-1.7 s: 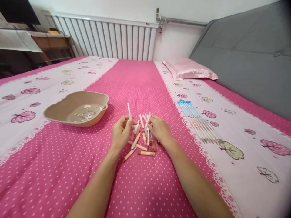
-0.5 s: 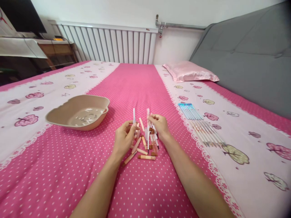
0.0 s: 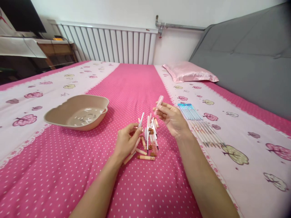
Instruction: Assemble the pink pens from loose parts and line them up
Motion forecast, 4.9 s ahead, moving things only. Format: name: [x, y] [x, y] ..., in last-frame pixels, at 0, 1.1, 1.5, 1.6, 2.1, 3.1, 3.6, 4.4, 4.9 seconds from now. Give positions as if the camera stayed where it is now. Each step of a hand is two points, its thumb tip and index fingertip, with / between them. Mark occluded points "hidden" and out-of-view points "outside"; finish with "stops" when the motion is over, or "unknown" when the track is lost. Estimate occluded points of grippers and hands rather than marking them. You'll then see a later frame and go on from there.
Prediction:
pink pen barrel: [159, 103] [153, 104] [150, 107] [149, 107] [148, 108] [146, 108] stops
right hand: [157, 106]/[157, 104] [149, 111]/[150, 106] [145, 114]/[146, 109] [145, 115]/[145, 110] [144, 115]/[144, 110] [142, 119]/[142, 113] [141, 120]/[141, 114] [140, 121]/[144, 116] [141, 120]/[141, 112]

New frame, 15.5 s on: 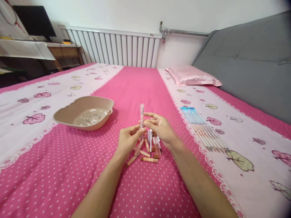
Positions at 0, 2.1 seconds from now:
pink pen front section with white refill: [141, 127] [229, 182]
pink pen barrel: [142, 111] [221, 169]
right hand: [143, 122]/[143, 115] [239, 191]/[230, 180]

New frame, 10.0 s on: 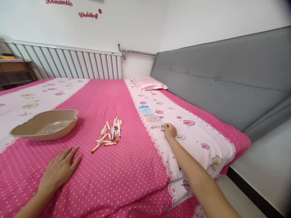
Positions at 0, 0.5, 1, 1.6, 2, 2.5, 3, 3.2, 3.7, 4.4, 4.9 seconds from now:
right hand: [166, 125]/[165, 124] [169, 125]/[167, 125] [175, 130]/[175, 130] [204, 147]/[214, 143] [194, 133]/[209, 129] [124, 124]/[132, 118] [117, 128]/[116, 125] [116, 130]/[116, 127] [121, 127]/[120, 126] [120, 131]/[117, 126] [119, 128]/[117, 125]

